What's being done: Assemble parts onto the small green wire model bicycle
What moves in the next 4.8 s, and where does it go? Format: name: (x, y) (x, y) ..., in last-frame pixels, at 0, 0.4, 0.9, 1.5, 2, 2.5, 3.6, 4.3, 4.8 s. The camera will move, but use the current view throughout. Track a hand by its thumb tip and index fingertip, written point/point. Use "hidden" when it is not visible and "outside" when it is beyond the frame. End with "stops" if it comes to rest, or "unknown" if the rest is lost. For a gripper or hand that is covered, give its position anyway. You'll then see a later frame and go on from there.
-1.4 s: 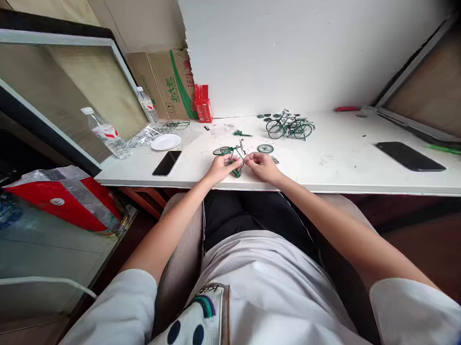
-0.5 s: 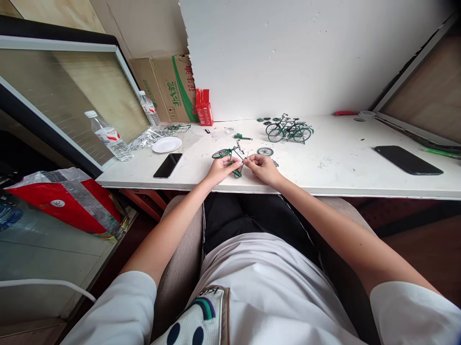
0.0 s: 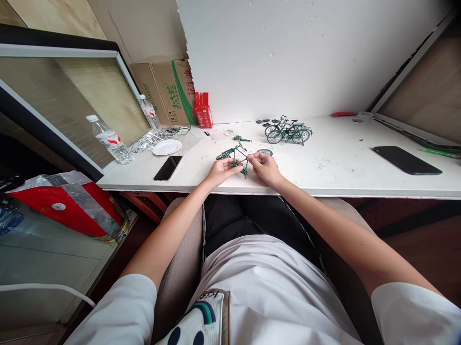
left hand: (244, 168)/(241, 162) (243, 170)/(240, 161) (242, 167)/(238, 158) (244, 170)/(242, 160) (243, 167)/(241, 159) (243, 169)/(241, 157) (234, 158)/(235, 155) (240, 166)/(242, 157) (240, 169)/(240, 159)
right hand: (247, 155)/(249, 161) (247, 156)/(249, 160) (243, 159)/(244, 163) (241, 163)/(243, 165) (243, 162)/(243, 164) (240, 165)/(240, 165) unknown

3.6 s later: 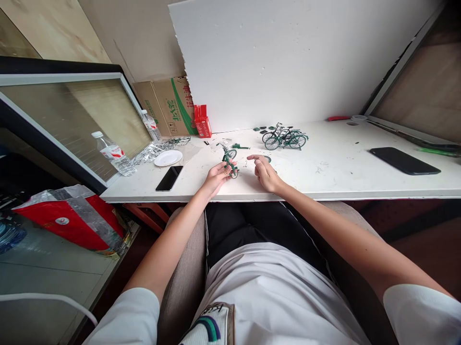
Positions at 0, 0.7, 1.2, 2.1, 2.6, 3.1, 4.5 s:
left hand: (233, 167)/(234, 163) (239, 174)/(240, 165) stops

